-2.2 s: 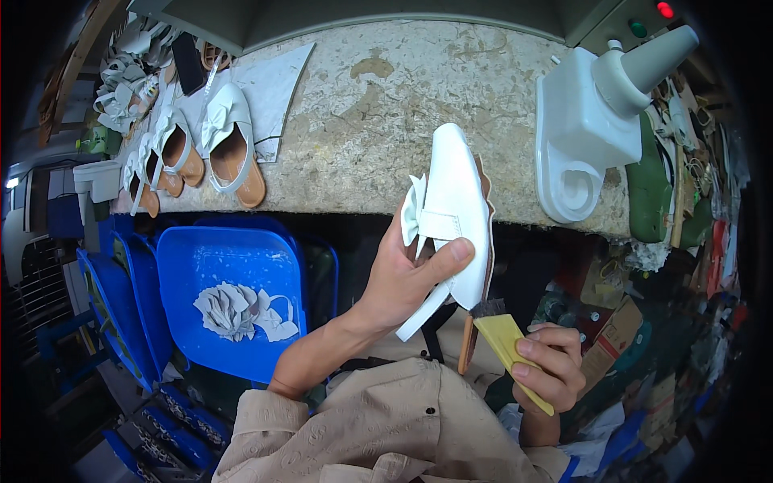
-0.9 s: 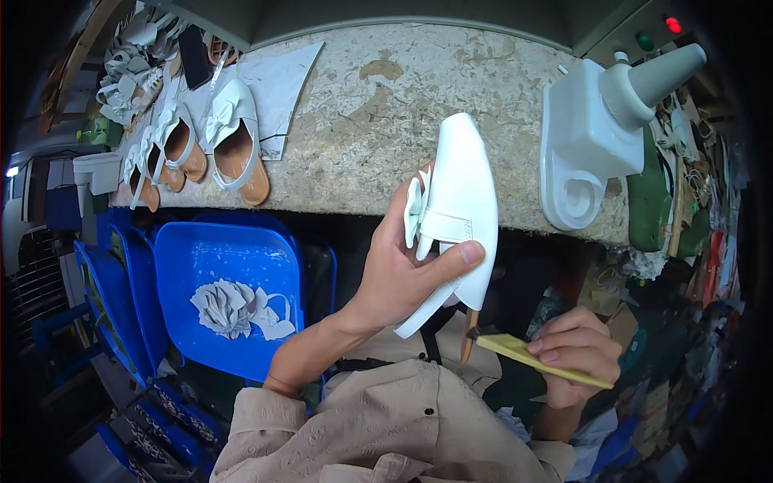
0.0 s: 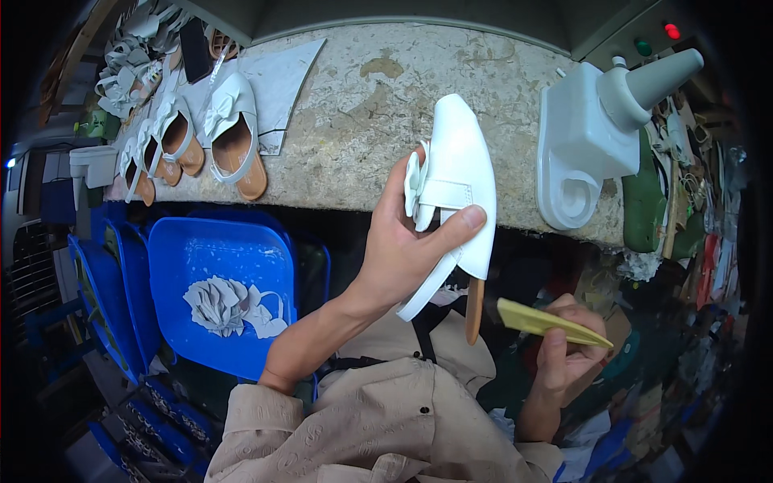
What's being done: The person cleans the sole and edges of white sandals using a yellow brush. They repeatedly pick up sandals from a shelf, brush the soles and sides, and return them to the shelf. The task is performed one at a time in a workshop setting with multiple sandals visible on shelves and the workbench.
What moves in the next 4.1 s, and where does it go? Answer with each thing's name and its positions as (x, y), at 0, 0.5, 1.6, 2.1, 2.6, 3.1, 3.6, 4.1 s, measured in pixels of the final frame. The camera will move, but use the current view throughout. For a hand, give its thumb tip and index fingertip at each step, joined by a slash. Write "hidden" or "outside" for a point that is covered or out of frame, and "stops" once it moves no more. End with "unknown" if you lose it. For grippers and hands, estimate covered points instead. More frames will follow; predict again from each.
yellow brush: (550, 324) (561, 307) (540, 291) (536, 312) (563, 313) (538, 302) (541, 315) (588, 311)
white bow sandal: (455, 205) (458, 185) (451, 176) (452, 184) (458, 187) (459, 185) (454, 182) (460, 190)
left hand: (481, 213)/(439, 149) (485, 183)/(443, 135) (465, 148)/(451, 142) (459, 148)/(460, 159) (464, 156)/(468, 166) (462, 148)/(471, 159) (455, 146)/(471, 158) (460, 152)/(483, 159)
right hand: (545, 329)/(560, 311) (555, 314)/(571, 301) (553, 315)/(552, 298) (531, 334)/(539, 325) (560, 325)/(572, 309) (543, 317)/(546, 307) (551, 349)/(551, 320) (582, 320)/(597, 285)

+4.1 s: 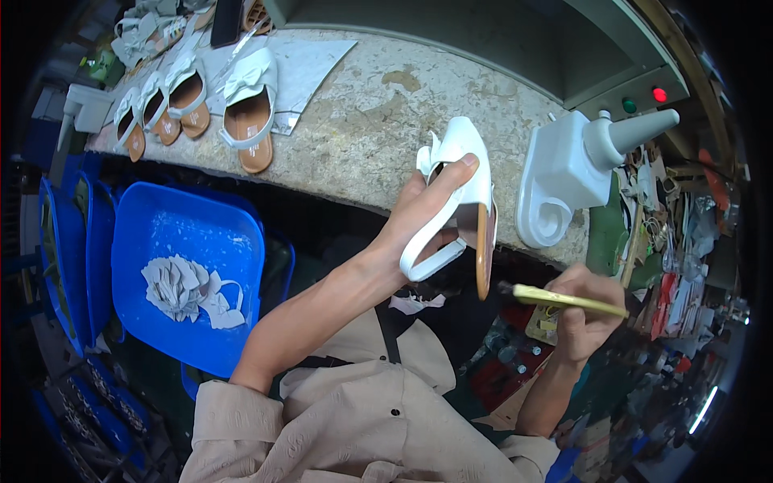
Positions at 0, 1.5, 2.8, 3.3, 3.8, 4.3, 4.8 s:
yellow brush: (565, 301) (593, 237) (590, 287) (590, 286) (629, 312) (717, 138) (723, 171)
white bow sandal: (459, 196) (430, 106) hidden hidden hidden hidden hidden
left hand: (469, 161)/(480, 174) (423, 118)/(413, 74) unknown
right hand: (560, 309)/(573, 280) (592, 245)/(602, 221) (591, 293)/(594, 279) (595, 290)/(592, 280) (647, 296)/(638, 283) (705, 102)/(712, 112) unknown

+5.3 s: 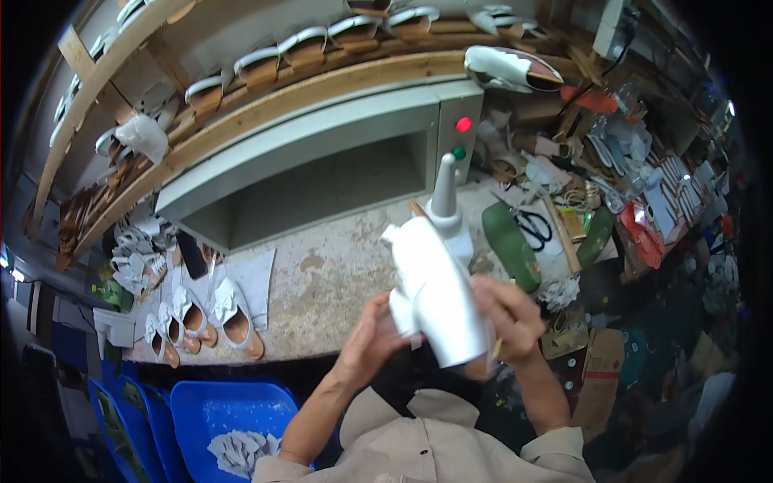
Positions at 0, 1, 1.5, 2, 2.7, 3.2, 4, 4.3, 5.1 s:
yellow brush: (495, 351) (480, 297) (470, 291) (447, 306) (441, 305) (439, 326) (438, 348) (442, 339) (423, 346)
white bow sandal: (432, 287) (359, 337) (360, 337) (378, 338) (372, 331) (374, 340) (368, 350) (372, 350) (372, 344)
left hand: (369, 314)/(391, 285) (321, 328)/(362, 313) (326, 331)/(364, 317) (368, 348)/(389, 334) (390, 359)/(385, 326) (387, 368)/(384, 330) (382, 367)/(381, 331) (384, 368)/(384, 332) (371, 354)/(380, 333)
right hand: (475, 309)/(476, 288) (486, 303)/(482, 291) (472, 297)/(467, 288) (450, 306)/(450, 290) (444, 310)/(449, 292) (440, 333)/(447, 319) (440, 348)/(441, 344) (443, 342)/(445, 329) (421, 352)/(426, 338)

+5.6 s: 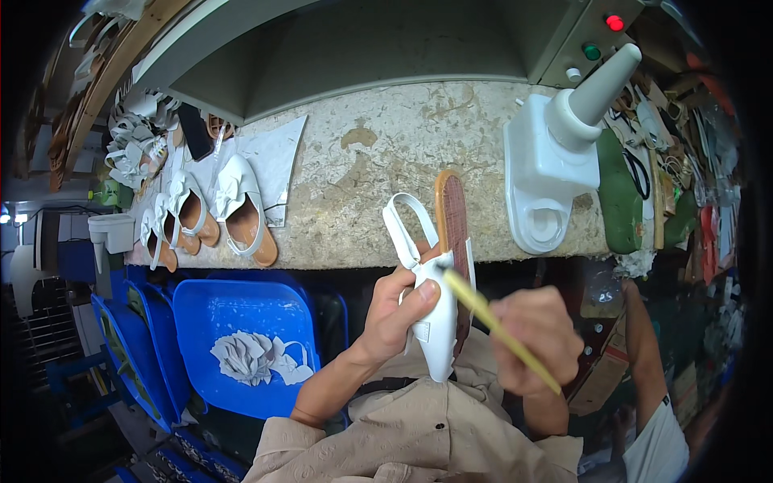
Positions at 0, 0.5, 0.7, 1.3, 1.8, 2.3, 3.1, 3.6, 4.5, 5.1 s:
yellow brush: (498, 326) (476, 360) (483, 330) (518, 301) (505, 311) (476, 353) (502, 322) (505, 350) (521, 340) (520, 311)
white bow sandal: (440, 278) (435, 268) (419, 265) (425, 269) (426, 265) (415, 258) (411, 251) (414, 252) (418, 264) (416, 264)
left hand: (429, 288)/(445, 259) (415, 269)/(442, 258) (380, 261)/(415, 250) (401, 294)/(416, 252) (412, 301)/(427, 251) (407, 289)/(412, 240) (394, 259)/(408, 217) (402, 242)/(420, 216) (409, 248)/(425, 227) (411, 260)/(425, 229)
right hand: (494, 327)/(505, 318) (480, 359)/(489, 354) (476, 334)/(486, 321) (510, 308)/(523, 291) (496, 316)/(512, 304) (466, 367)/(479, 350) (500, 332)/(512, 310) (498, 359)/(508, 352) (521, 342)/(532, 318) (522, 315)/(524, 287)

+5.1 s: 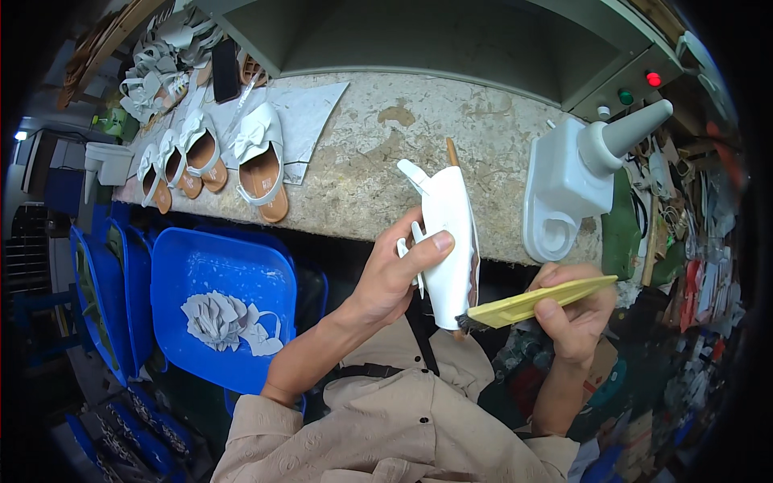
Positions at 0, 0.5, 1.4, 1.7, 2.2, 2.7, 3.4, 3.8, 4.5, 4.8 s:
yellow brush: (537, 302) (555, 256) (594, 311) (590, 247) (580, 236) (576, 276) (575, 312) (576, 330) stops
white bow sandal: (447, 242) (454, 252) (463, 248) (419, 228) (422, 242) (464, 252) (466, 258) (472, 273) stops
left hand: (450, 233)/(457, 212) (450, 248)/(458, 221) (462, 285)/(479, 244) (438, 280)/(376, 183) (441, 281)/(404, 200) (473, 292)/(482, 253) (469, 296)/(484, 260) (463, 303)/(487, 253) (467, 315)/(491, 247) (470, 313)/(487, 241)
right hand: (539, 306)/(545, 280) (565, 257)/(570, 228) (584, 288)/(590, 264) (591, 252)/(590, 236) (584, 236)/(577, 230) (577, 287)/(592, 262) (570, 320)/(589, 306) (573, 338)/(591, 326) (599, 343)/(590, 334) (592, 336)/(584, 331)

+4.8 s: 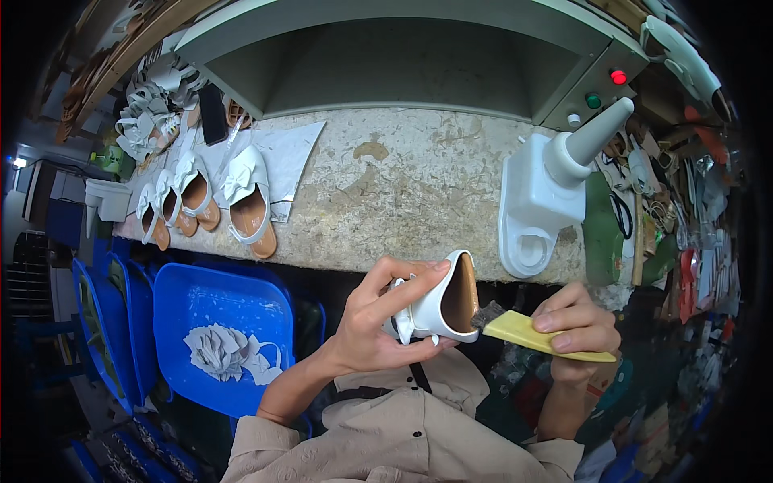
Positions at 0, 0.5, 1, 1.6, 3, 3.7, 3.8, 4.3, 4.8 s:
yellow brush: (543, 337) (524, 353) (490, 358) (475, 345) (556, 260) (508, 287) (513, 294) (522, 306) (528, 289)
white bow sandal: (441, 299) (433, 294) (428, 292) (427, 300) (397, 305) (425, 298) stops
left hand: (443, 333)/(448, 266) (442, 331)/(435, 253) (437, 328)/(429, 254) (423, 308)/(426, 283) (361, 301)/(381, 274) (419, 305)/(417, 255) (419, 306)/(416, 256) (431, 310)/(419, 250) (428, 309)/(418, 248)
right hand: (560, 347)/(552, 343) (510, 375)/(524, 363) (484, 377)/(498, 362) (462, 364)/(478, 355) (559, 266)/(556, 253) (513, 297)/(521, 272) (517, 301)/(525, 278) (522, 310)/(530, 290) (531, 295)/(538, 270)

